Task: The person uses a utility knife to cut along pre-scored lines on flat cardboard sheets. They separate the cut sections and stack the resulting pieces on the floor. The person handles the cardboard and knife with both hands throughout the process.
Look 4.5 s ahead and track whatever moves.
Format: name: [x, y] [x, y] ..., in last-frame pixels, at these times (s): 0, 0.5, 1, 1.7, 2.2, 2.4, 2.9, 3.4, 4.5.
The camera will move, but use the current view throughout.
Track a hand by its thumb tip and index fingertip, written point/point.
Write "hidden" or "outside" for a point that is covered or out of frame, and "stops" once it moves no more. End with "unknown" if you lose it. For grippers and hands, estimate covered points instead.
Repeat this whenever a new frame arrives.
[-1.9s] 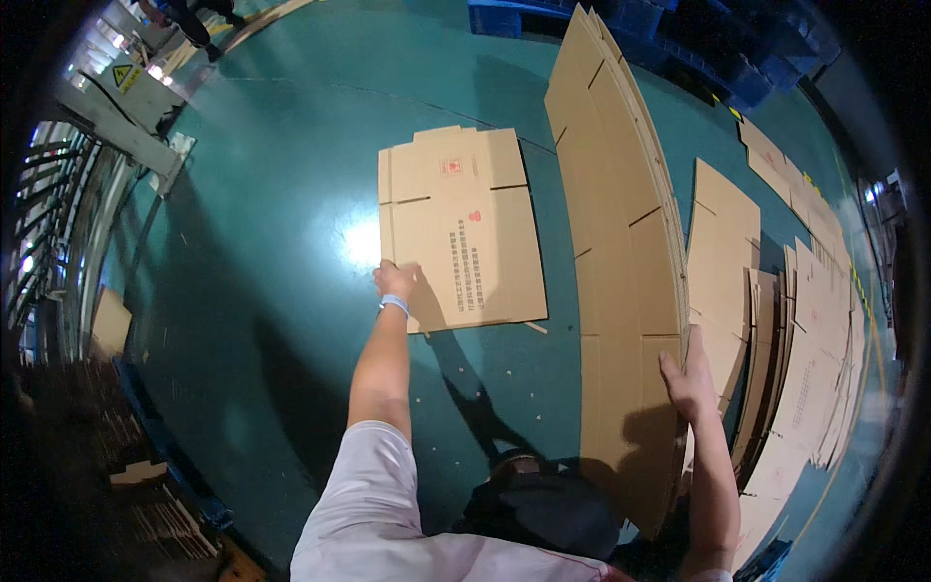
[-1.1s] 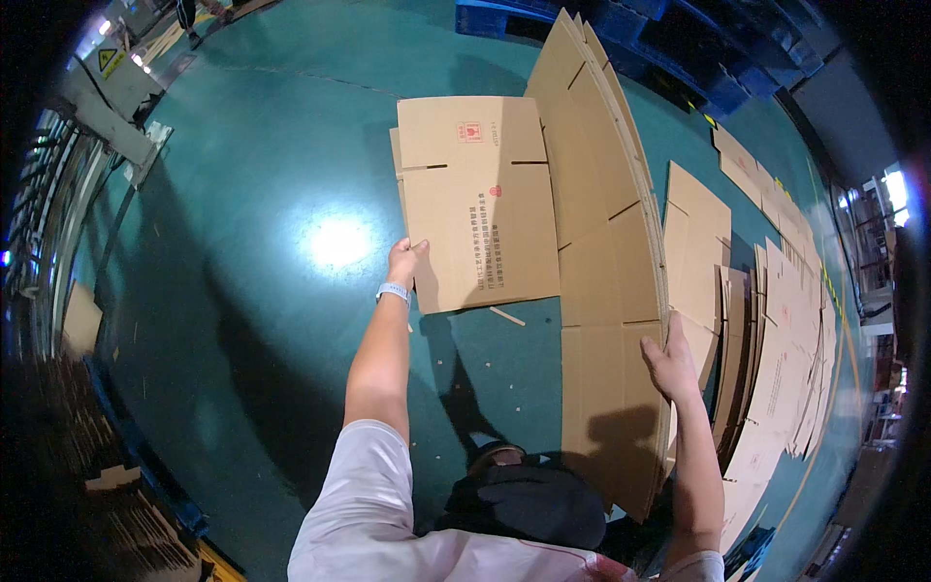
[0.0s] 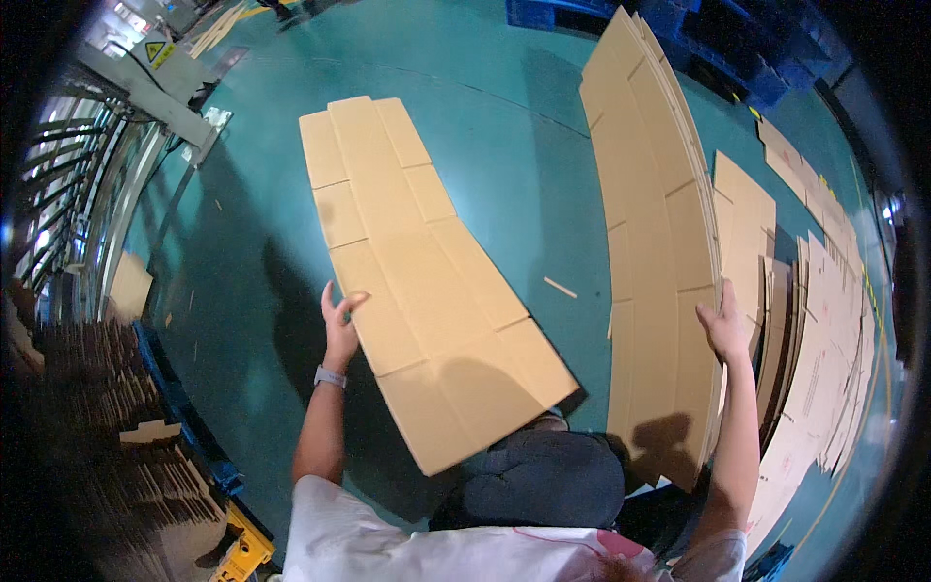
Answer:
creased cardboard sheet: [415, 284] [426, 270] [325, 234] [538, 193] hidden hidden hidden hidden hidden
bundle of flat cardboard sheets: [658, 247] [664, 259] [661, 239] [640, 244] [591, 242] [590, 233] [636, 259] [628, 221] [635, 216]
left hand: [361, 312]/[361, 297] [367, 302]/[368, 292] [196, 308]/[197, 279] [385, 61]/[399, 52] [565, 175]/[631, 159] [576, 185]/[602, 181] [546, 144]/[566, 132] [585, 190]/[616, 175] [604, 194]/[618, 176]
right hand: [700, 306]/[722, 280] [697, 303]/[722, 275] [696, 294]/[714, 264] [673, 295]/[687, 260] [639, 353]/[657, 325] [637, 434]/[667, 396] [712, 420]/[715, 402] [736, 321]/[710, 284] [692, 298]/[676, 285]

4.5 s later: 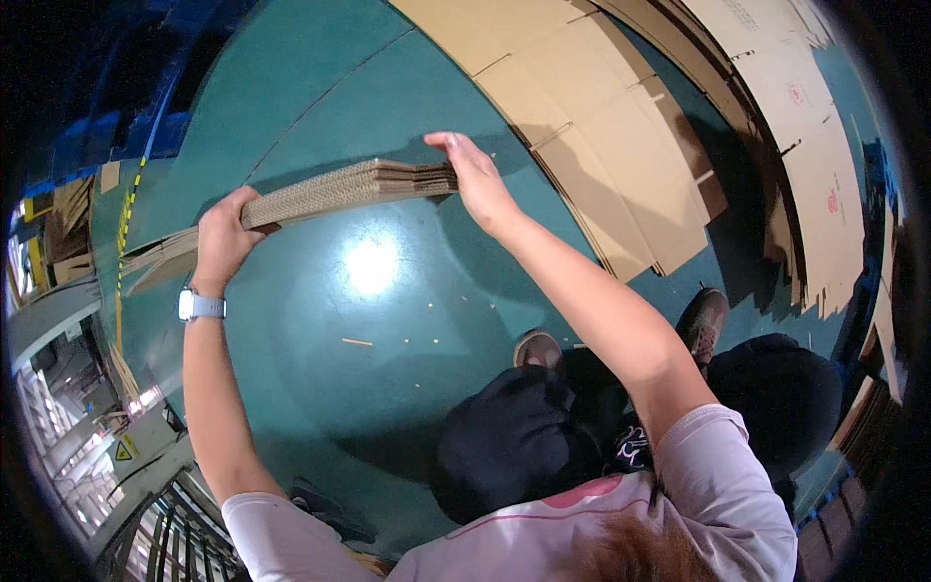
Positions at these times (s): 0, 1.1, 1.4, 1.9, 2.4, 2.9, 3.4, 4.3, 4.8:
bundle of flat cardboard sheets: [298, 204] [342, 221] [306, 230] [295, 221] [271, 240] [280, 232] [284, 225] [286, 234] [281, 227]
long printed cardboard sheet: hidden hidden hidden hidden hidden [542, 159] [563, 153] [596, 127] [633, 47]
left hand: [273, 228]/[257, 206] [303, 212]/[284, 164] [307, 210]/[285, 165] [315, 199]/[286, 157] [322, 199]/[291, 162] [312, 188]/[283, 171] [319, 189]/[283, 176] [304, 195]/[269, 172] [295, 202]/[273, 182]
right hand: [451, 139]/[433, 144] [503, 246]/[503, 208] [473, 216]/[468, 187] [465, 201]/[460, 188] [472, 188]/[472, 182] [663, 129]/[661, 123] [786, 139]/[779, 136] [824, 148]/[840, 137] unknown

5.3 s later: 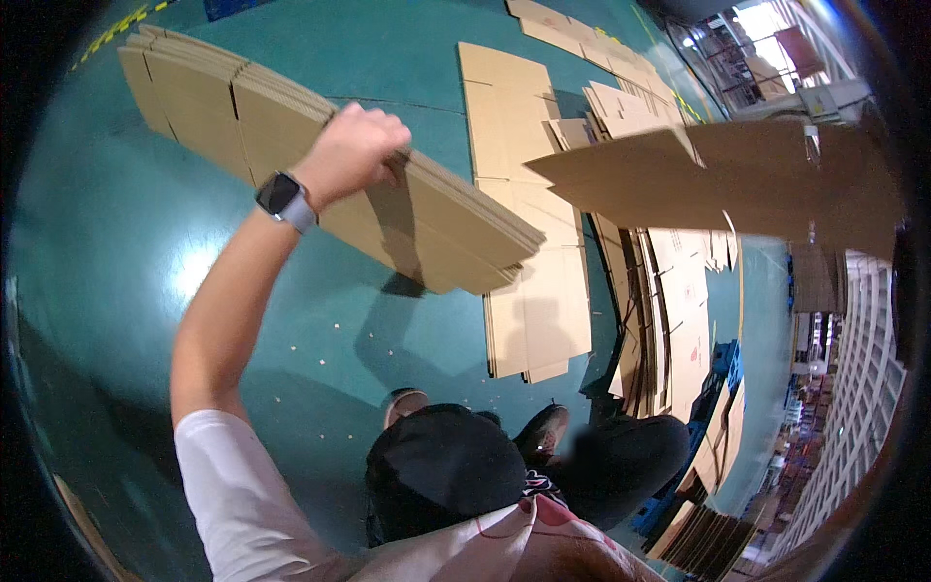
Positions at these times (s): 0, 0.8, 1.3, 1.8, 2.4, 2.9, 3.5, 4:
bundle of flat cardboard sheets: [335, 167] [365, 205] [353, 225] [329, 202] [311, 231] [391, 203] [405, 218] [422, 231]
long printed cardboard sheet: [735, 178] [315, 90] [322, 99] [352, 8] [321, 224] [438, 222] hidden hidden
left hand: [388, 177]/[391, 151] [407, 228]/[416, 202] [353, 244]/[355, 223] [353, 244]/[363, 217] [344, 251]/[349, 257] [370, 226]/[393, 169] [357, 207]/[375, 173] [403, 242]/[416, 212]
right hand: [877, 231]/[870, 223] [478, 155]/[480, 162] [442, 144]/[465, 125] outside [358, 223]/[361, 210] [618, 276]/[576, 273] [551, 282]/[517, 261] [528, 274]/[495, 258]

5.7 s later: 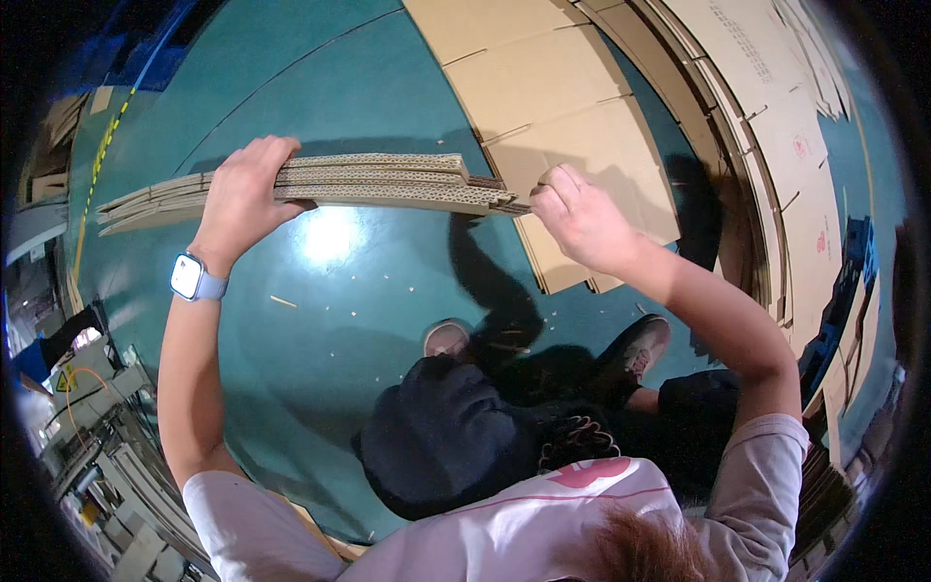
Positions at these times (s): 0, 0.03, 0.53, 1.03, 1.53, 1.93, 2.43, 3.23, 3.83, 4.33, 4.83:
bundle of flat cardboard sheets: [320, 182] [319, 182] [306, 193] [300, 187] [302, 191] [298, 165] [299, 113] [299, 113] [299, 113] [299, 113] [269, 128]
thin stack of printed cardboard sheets: hidden hidden hidden hidden hidden [311, 242] [287, 269] [355, 198] [759, 32] [730, 43] [730, 43]
left hand: [302, 198]/[296, 150] [303, 199]/[296, 151] [302, 209]/[287, 180] [315, 200]/[294, 141] [310, 195]/[295, 142] [294, 154]/[282, 102] [172, 303]/[180, 302] [303, 288]/[305, 276] [681, 5]/[683, 11] [542, 197]/[529, 194] [401, 218]/[380, 197]
right hand: [548, 215]/[546, 202] [544, 215]/[542, 203] [478, 167]/[458, 155] [480, 202]/[483, 196] [463, 235]/[469, 215] [425, 275]/[417, 255] [406, 313]/[381, 291] [456, 146]/[459, 130] [895, 292]/[890, 269] [832, 270]/[842, 273] [424, 81]/[435, 36]

